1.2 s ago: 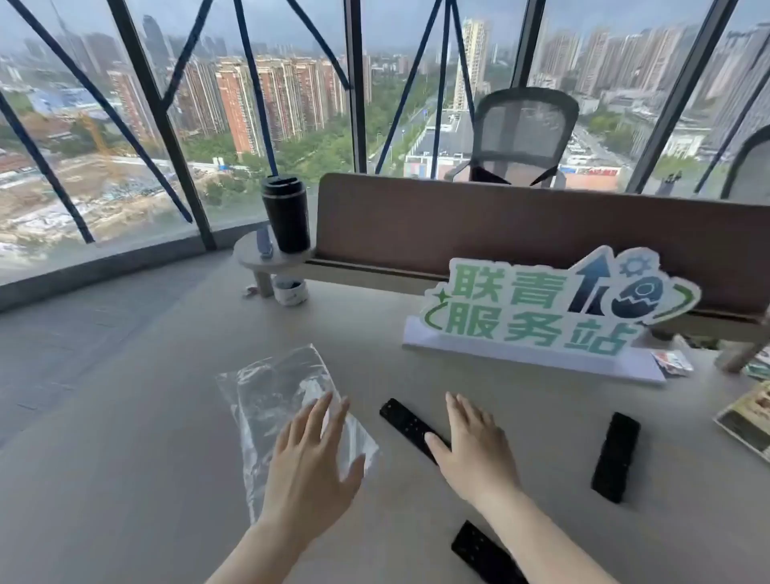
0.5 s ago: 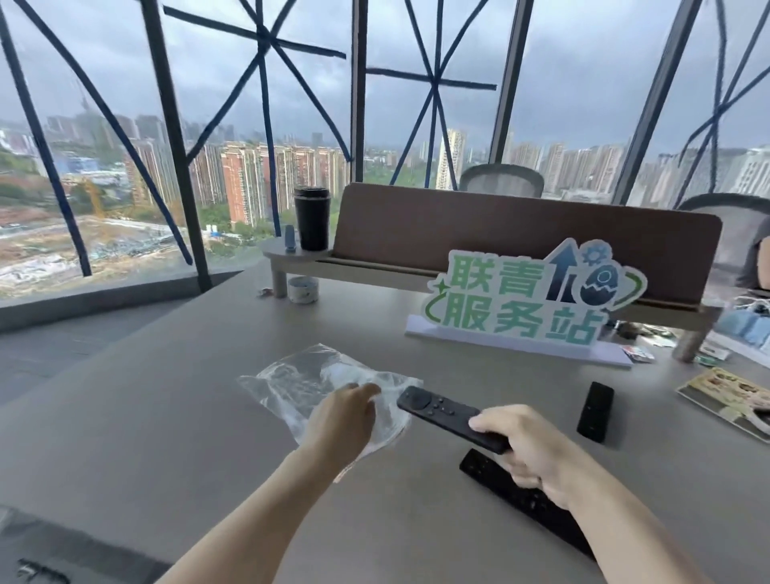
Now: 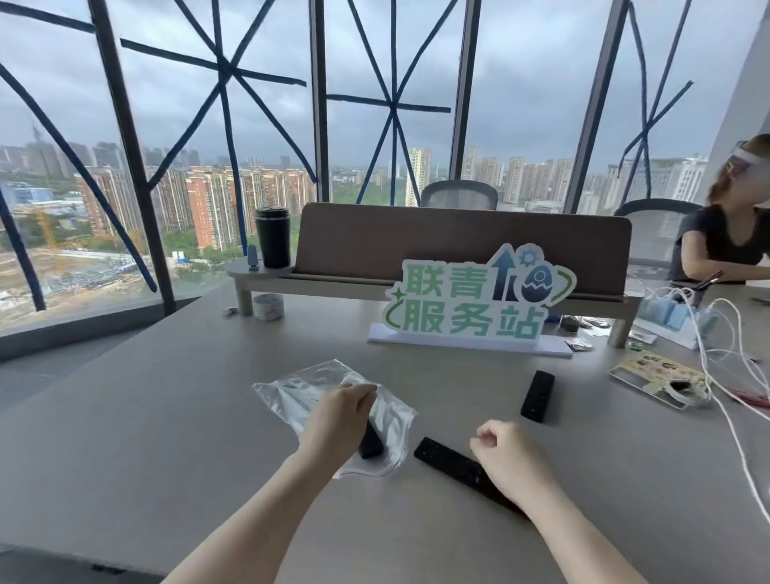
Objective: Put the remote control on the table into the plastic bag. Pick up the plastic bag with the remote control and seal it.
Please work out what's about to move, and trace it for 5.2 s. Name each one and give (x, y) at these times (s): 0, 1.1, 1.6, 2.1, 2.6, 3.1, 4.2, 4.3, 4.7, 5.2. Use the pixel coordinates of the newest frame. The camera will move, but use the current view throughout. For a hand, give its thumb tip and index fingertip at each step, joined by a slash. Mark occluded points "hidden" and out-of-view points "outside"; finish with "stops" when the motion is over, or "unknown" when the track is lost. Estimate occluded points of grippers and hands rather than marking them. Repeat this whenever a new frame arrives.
clear plastic zip bag: (337, 412) (352, 421) (368, 415) (360, 422) (361, 422) (372, 423) (497, 406) (495, 403) (477, 410) (477, 411)
long black remote control: (472, 474) (472, 474) (472, 474) (472, 474) (472, 474) (382, 441) (451, 447) (436, 437) (430, 460) (421, 452)
black remote control: (538, 395) (538, 395) (538, 393) (510, 417) hidden hidden hidden hidden hidden hidden
left hand: (369, 392)/(380, 388) (395, 398)/(399, 397) (415, 397)/(421, 398) (399, 399)/(405, 409) (399, 403)/(407, 408) (334, 429)/(363, 399) (411, 304)/(411, 311) (435, 300)/(439, 307) (463, 293)/(469, 306) (460, 275)/(463, 287)
right hand: (473, 438)/(475, 444) (535, 429)/(526, 440) (522, 411)/(535, 426) (561, 426)/(556, 451) (457, 436)/(456, 459) (456, 428)/(433, 419) (573, 285)/(577, 306) (555, 282)/(558, 278) (479, 294)/(481, 300) (477, 270)/(475, 284)

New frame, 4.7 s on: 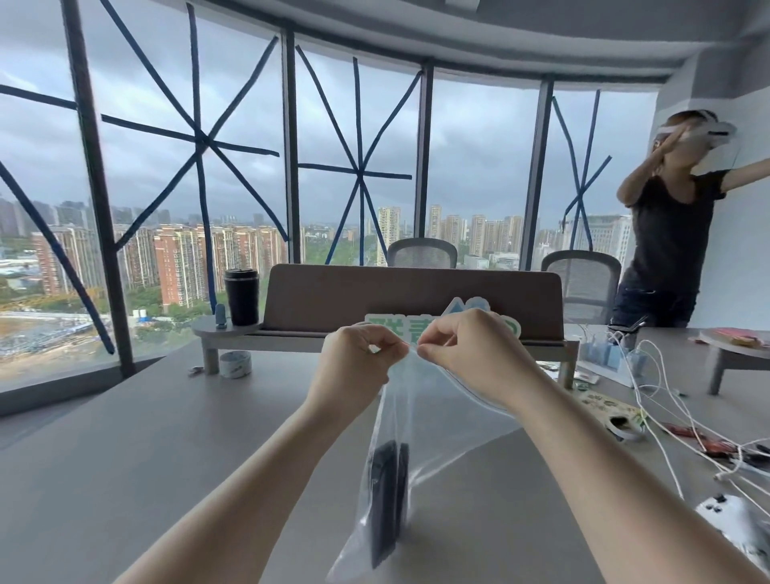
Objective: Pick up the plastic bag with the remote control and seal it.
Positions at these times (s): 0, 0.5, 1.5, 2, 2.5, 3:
clear plastic zip bag: (415, 446) (413, 446) (381, 428) (365, 439) (274, 338) (240, 405)
long black remote control: (383, 502) (372, 492) (327, 469) (310, 487) (249, 362) (228, 394)
left hand: (402, 344)/(407, 355) (398, 330)/(400, 339) (332, 326)/(342, 328) (295, 323)/(303, 322) (218, 297)/(220, 294) (182, 417)/(189, 415)
right hand: (414, 345)/(417, 350) (410, 325)/(410, 336) (457, 361)/(464, 379) (437, 344)/(470, 362) (311, 285)/(317, 300) (274, 419)/(277, 426)

